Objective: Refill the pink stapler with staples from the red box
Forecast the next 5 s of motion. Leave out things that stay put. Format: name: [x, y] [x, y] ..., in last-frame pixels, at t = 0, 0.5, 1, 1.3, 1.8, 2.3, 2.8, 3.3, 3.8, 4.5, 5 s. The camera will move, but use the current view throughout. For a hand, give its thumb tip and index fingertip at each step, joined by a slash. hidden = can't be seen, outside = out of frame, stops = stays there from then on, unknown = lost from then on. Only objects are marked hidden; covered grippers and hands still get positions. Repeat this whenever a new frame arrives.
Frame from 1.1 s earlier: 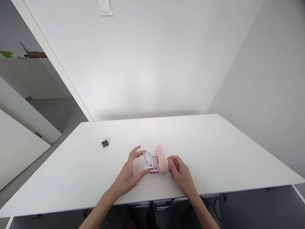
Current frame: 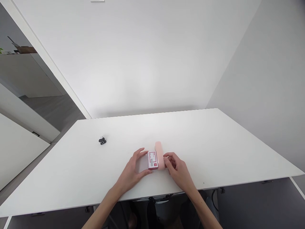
black binder clips: [102, 141] [102, 141] [102, 141] [102, 141] [102, 141] [102, 141] [102, 141] [102, 141] [102, 141] [109, 140] [147, 146]
left hand: [150, 170]/[144, 149] [150, 170]/[144, 149] [145, 170]/[146, 152] [144, 170]/[146, 152] [146, 172]/[148, 154] [151, 170]/[150, 154] [154, 170]/[152, 154] [153, 169]/[155, 156] [139, 159]/[137, 148] [112, 140]/[111, 139] [149, 147]/[149, 145]

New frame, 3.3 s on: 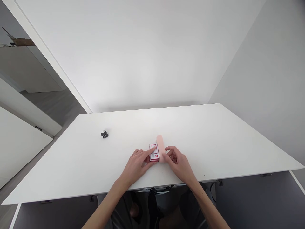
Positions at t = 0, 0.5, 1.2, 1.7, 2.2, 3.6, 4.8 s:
pink stapler: [161, 148] [161, 148] [161, 148] [161, 148] [161, 148] [168, 148] [234, 141]
red and white staple box: [154, 152] [154, 153] [154, 153] [154, 153] [154, 153] [162, 152] [229, 147]
black binder clips: [104, 134] [104, 134] [110, 134] [149, 139] [153, 142] [158, 142] [218, 138]
left hand: [154, 161]/[156, 149] [140, 152]/[139, 141] [113, 134]/[112, 133] [150, 140]/[151, 139] [142, 147]/[150, 137] [112, 144]/[115, 139] [114, 142]/[116, 136]
right hand: [164, 154]/[165, 152] [166, 151]/[166, 152] [168, 150]/[166, 153] [168, 150]/[166, 152] [168, 150]/[166, 152] [135, 147]/[144, 137] [198, 138]/[201, 130]

